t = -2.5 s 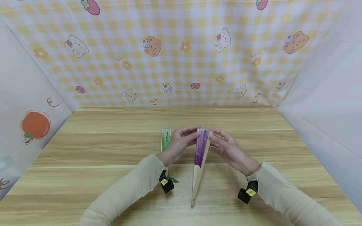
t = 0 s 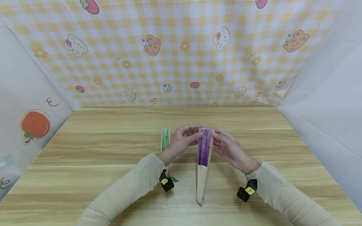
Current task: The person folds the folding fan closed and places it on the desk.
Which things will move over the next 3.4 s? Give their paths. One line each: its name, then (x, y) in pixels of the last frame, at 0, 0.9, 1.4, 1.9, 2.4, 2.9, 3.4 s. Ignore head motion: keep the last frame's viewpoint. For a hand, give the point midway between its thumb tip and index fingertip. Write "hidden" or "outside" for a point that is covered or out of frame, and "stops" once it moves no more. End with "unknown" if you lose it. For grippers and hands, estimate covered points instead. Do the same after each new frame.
purple folding fan: (204, 164) (204, 165) (201, 162) (193, 155) (187, 153) (187, 153) hidden
left hand: (200, 131) (202, 132) (197, 130) (190, 123) (185, 124) (183, 127) unknown
right hand: (209, 132) (205, 134) (202, 130) (194, 125) (187, 126) (185, 128) unknown

